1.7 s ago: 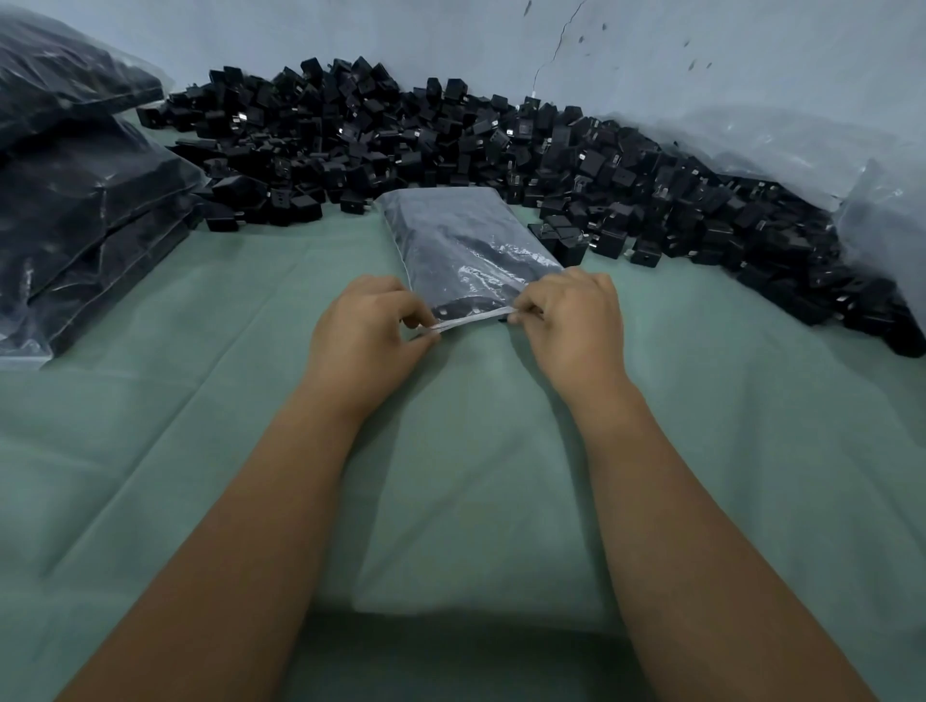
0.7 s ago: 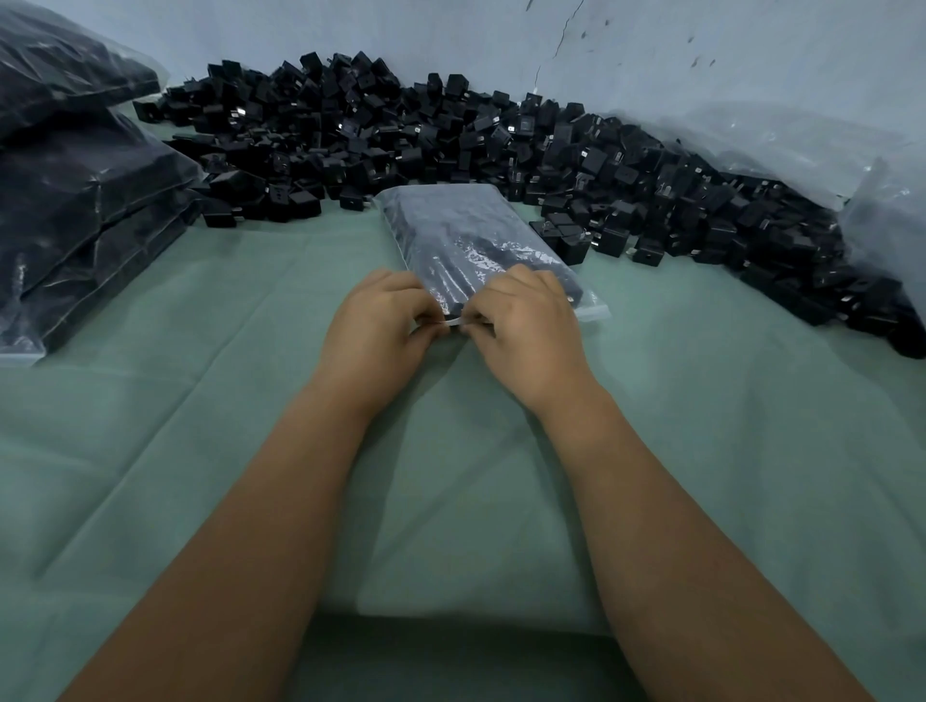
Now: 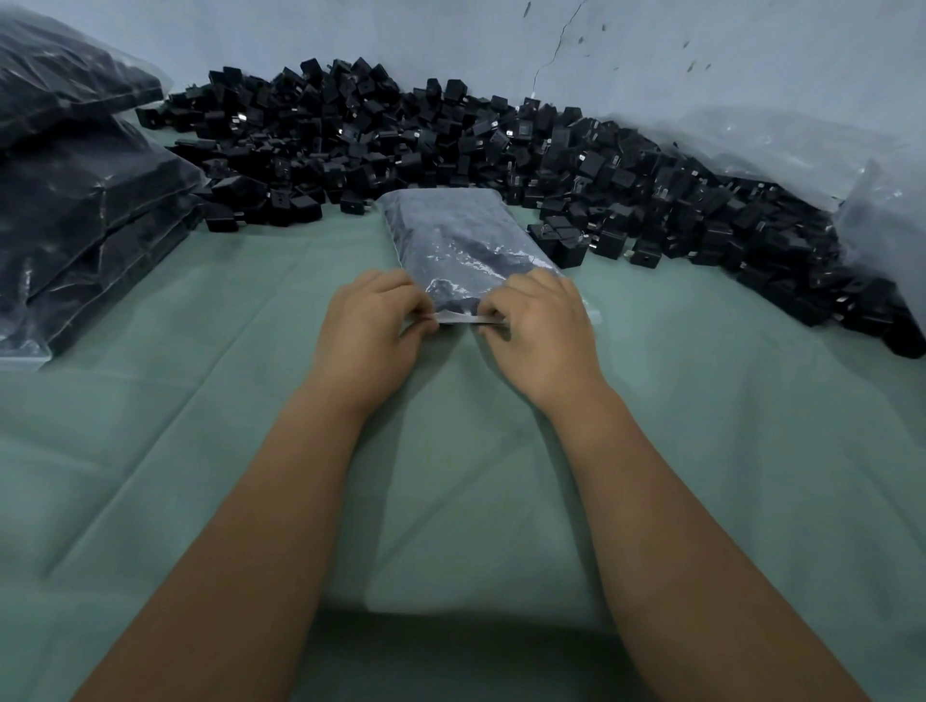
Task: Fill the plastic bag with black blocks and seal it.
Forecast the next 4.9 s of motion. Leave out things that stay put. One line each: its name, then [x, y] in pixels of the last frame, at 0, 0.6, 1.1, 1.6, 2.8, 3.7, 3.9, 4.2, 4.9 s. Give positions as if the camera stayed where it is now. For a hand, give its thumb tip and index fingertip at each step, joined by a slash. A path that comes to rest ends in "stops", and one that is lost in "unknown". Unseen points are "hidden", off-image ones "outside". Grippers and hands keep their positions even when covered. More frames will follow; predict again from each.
filled plastic bag of black blocks: [463, 252] [458, 250] [456, 251] [456, 247] [462, 249] [464, 266] [461, 269] [443, 288] [416, 298]
left hand: [428, 323]/[425, 318] [428, 320]/[430, 318] [426, 318]/[426, 315] [428, 315]/[423, 313] [440, 317]/[437, 321] [382, 268]/[396, 281] [375, 282]/[365, 278] [329, 292]/[283, 288] [289, 187]/[290, 205]
right hand: [487, 326]/[488, 319] [494, 321]/[495, 322] [486, 324]/[494, 320] [482, 325]/[489, 318] [471, 317]/[469, 317] [561, 257]/[548, 267] [555, 271]/[549, 272] [529, 290]/[515, 315] [434, 220]/[443, 253]

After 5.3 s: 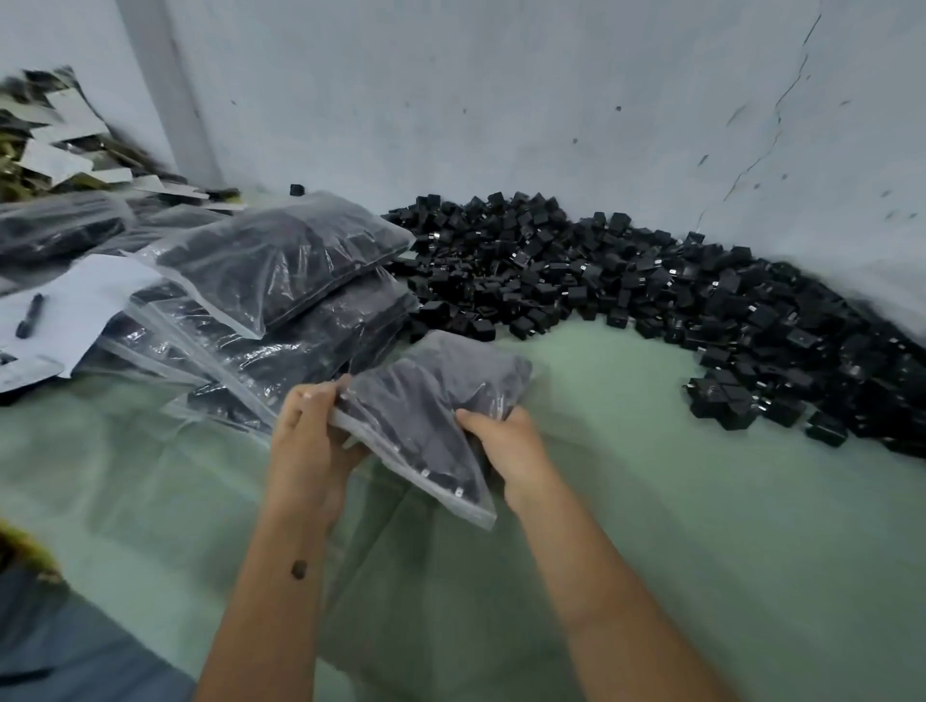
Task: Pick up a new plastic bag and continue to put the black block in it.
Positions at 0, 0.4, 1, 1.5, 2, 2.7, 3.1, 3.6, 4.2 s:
filled plastic bag of black blocks: [431, 412] [455, 413] stops
clear plastic zip bag: hidden hidden outside [839, 391] [771, 426] [568, 313] [639, 369] [636, 377] [624, 382]
left hand: [331, 388]/[337, 406] [410, 406]/[413, 387] [813, 541]/[831, 549] [724, 442]/[779, 450] [699, 459]/[733, 434] [570, 346]/[567, 331] [587, 447]/[619, 436] [667, 426]/[666, 383] [653, 458]/[648, 446]
right hand: [452, 415]/[463, 410] [515, 402]/[541, 394] outside [738, 493]/[727, 456] [838, 501]/[888, 488] [786, 448]/[795, 424] [728, 440]/[771, 387] [744, 446]/[758, 407] [714, 425]/[713, 410]

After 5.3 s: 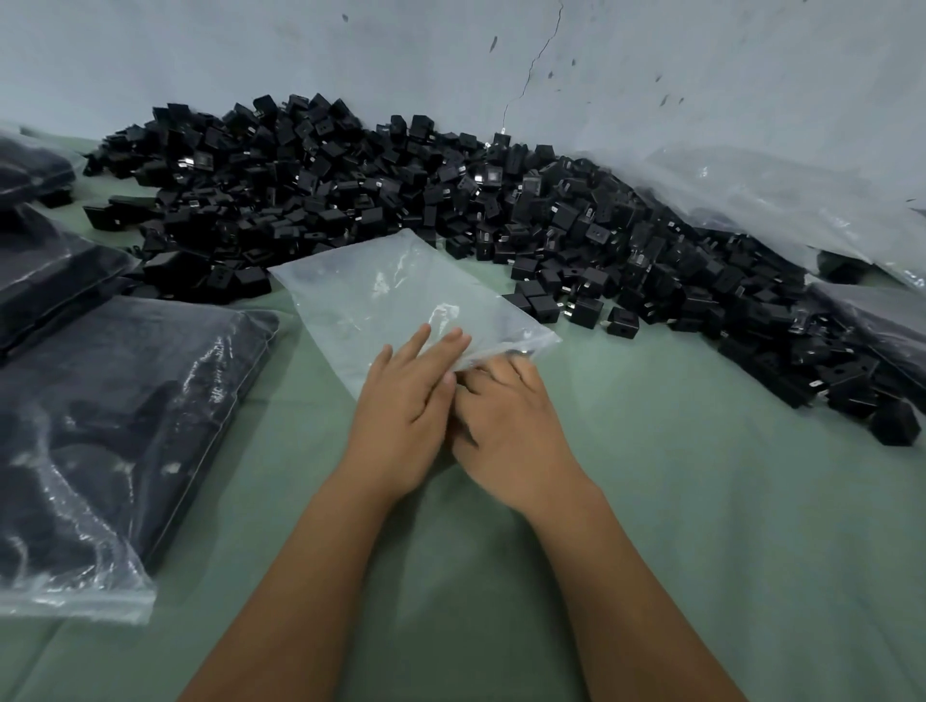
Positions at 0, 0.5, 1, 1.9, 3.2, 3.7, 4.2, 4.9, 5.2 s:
clear plastic zip bag: [405, 311] [472, 346] [437, 325] [398, 330] [478, 348] [474, 340] [447, 342] stops
black plug block: hidden hidden [512, 338] hidden hidden [370, 298] stops
black plug block: [622, 323] [622, 323] [622, 323] [622, 323] [622, 323] [622, 323] [622, 323] [605, 338] [611, 340]
left hand: [442, 371]/[465, 329] [527, 408]/[557, 367] [451, 378]/[463, 344] [396, 361]/[408, 354] [532, 407]/[548, 374] [497, 382]/[505, 358] [435, 380]/[434, 410] [437, 381]/[422, 359] [437, 382]/[423, 366]

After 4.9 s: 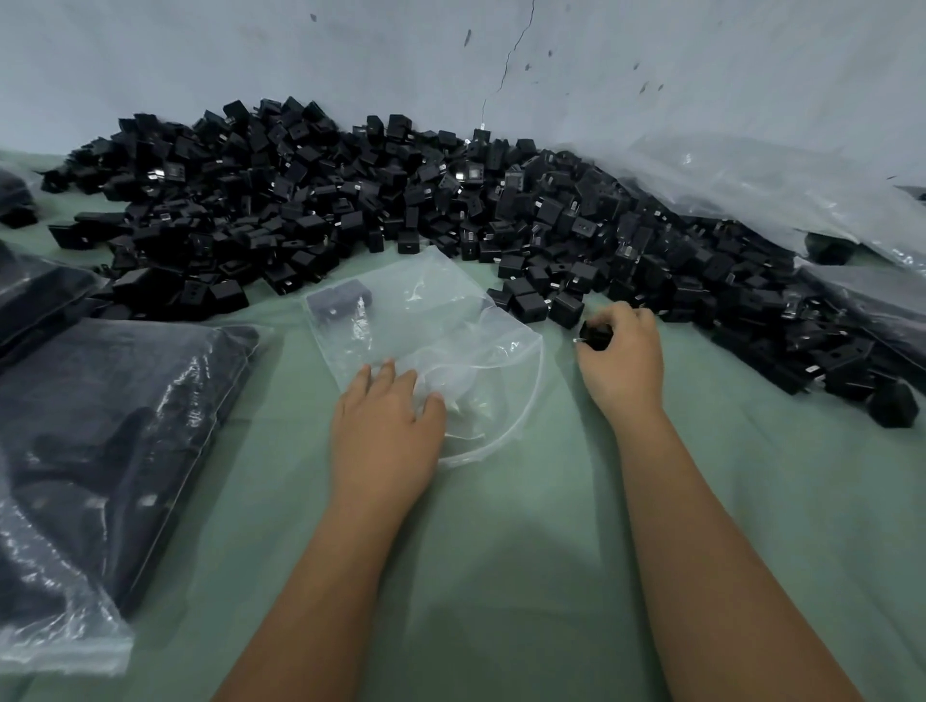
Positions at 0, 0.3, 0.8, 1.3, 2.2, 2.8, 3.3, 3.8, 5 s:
black plug block: [596, 334] [603, 337] [459, 406] [452, 413] [452, 410] [405, 345] [372, 298] stops
black plug block: [566, 310] [566, 310] [566, 310] [566, 310] [566, 310] [566, 310] [566, 310] [563, 313] [467, 405]
left hand: [427, 389]/[410, 366] [427, 390]/[411, 373] [414, 365]/[426, 352] [406, 366]/[445, 366] [413, 370]/[430, 337] [492, 399]/[501, 346] [451, 370]/[459, 336] [464, 402]/[448, 368] [429, 374]/[443, 397]
right hand: [582, 340]/[588, 317] [588, 345]/[604, 317] [443, 407]/[458, 387] [457, 416]/[470, 421] [464, 414]/[472, 435] unknown

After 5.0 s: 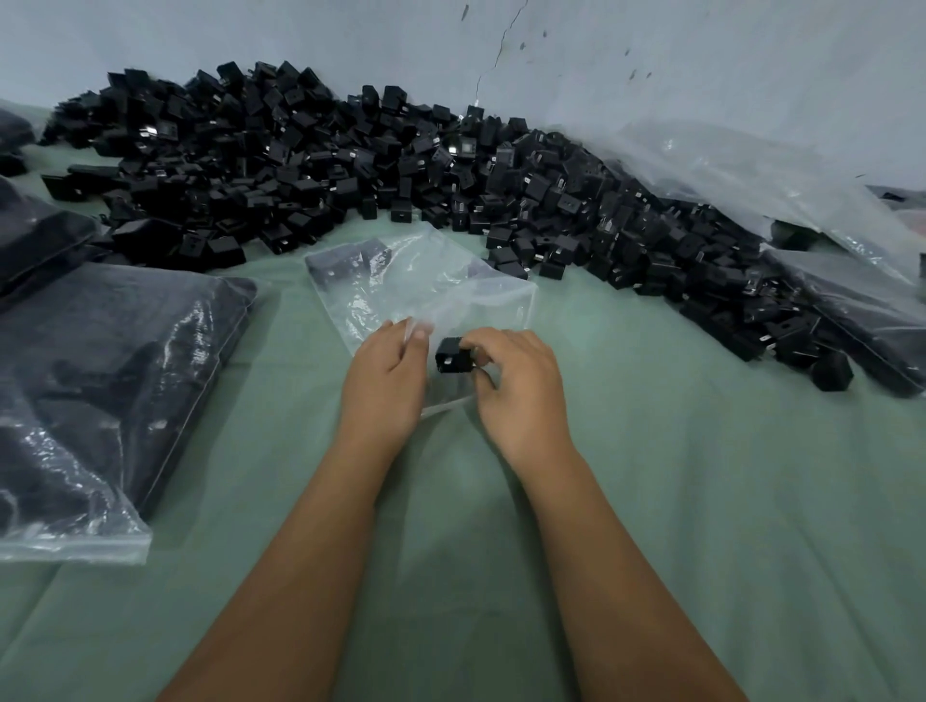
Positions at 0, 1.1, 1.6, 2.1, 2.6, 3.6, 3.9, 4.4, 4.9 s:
black plug block: [454, 355] hidden hidden [392, 247] stops
black plug block: [511, 271] [511, 271] [511, 271] [511, 271] [511, 271] [505, 275] [507, 277] [542, 291] [560, 319]
left hand: [420, 325]/[432, 347] [445, 345]/[458, 308] [471, 341]/[482, 307] [448, 325]/[461, 295] [423, 343]/[405, 377] [425, 346]/[430, 357] [424, 347]/[428, 356] [425, 347]/[430, 355] [418, 335]/[409, 377]
right hand: [486, 379]/[461, 350] [466, 374]/[460, 373] unknown

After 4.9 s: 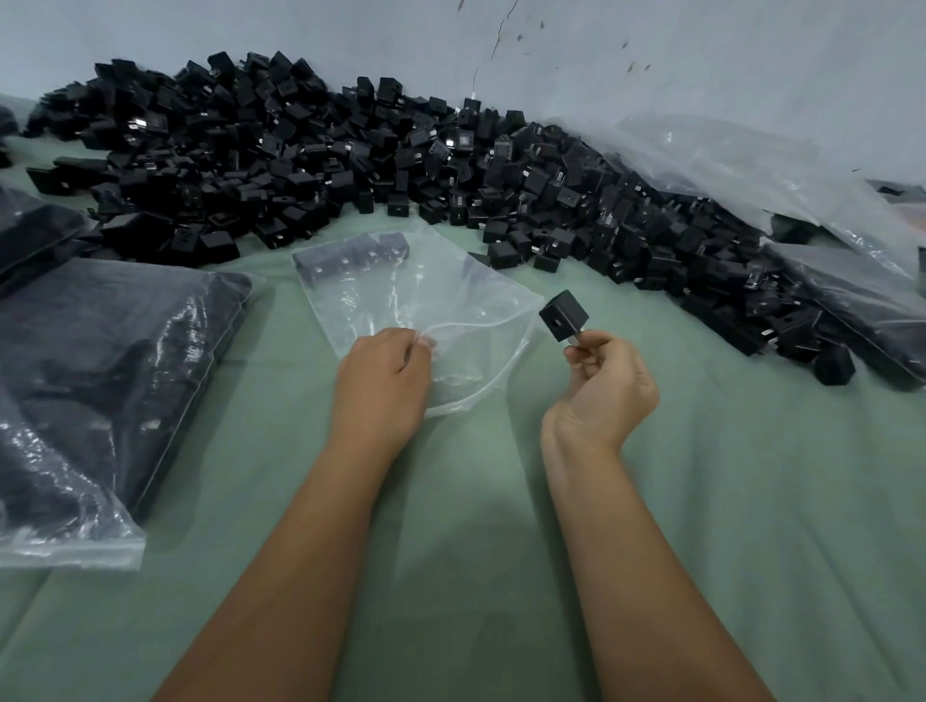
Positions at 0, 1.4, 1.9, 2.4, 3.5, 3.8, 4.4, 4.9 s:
clear plastic zip bag: [417, 307] [420, 291] [436, 298] [439, 326] [452, 433] [450, 438] [446, 436] [457, 439]
black plug block: [563, 314] hidden hidden [436, 249] [436, 249] [473, 287] stops
left hand: [418, 331]/[409, 374] [469, 339]/[479, 302] [493, 345]/[502, 313] [454, 355]/[474, 346] [453, 334]/[457, 284] [448, 336]/[453, 288] [457, 332]/[454, 276] [454, 338]/[456, 286]

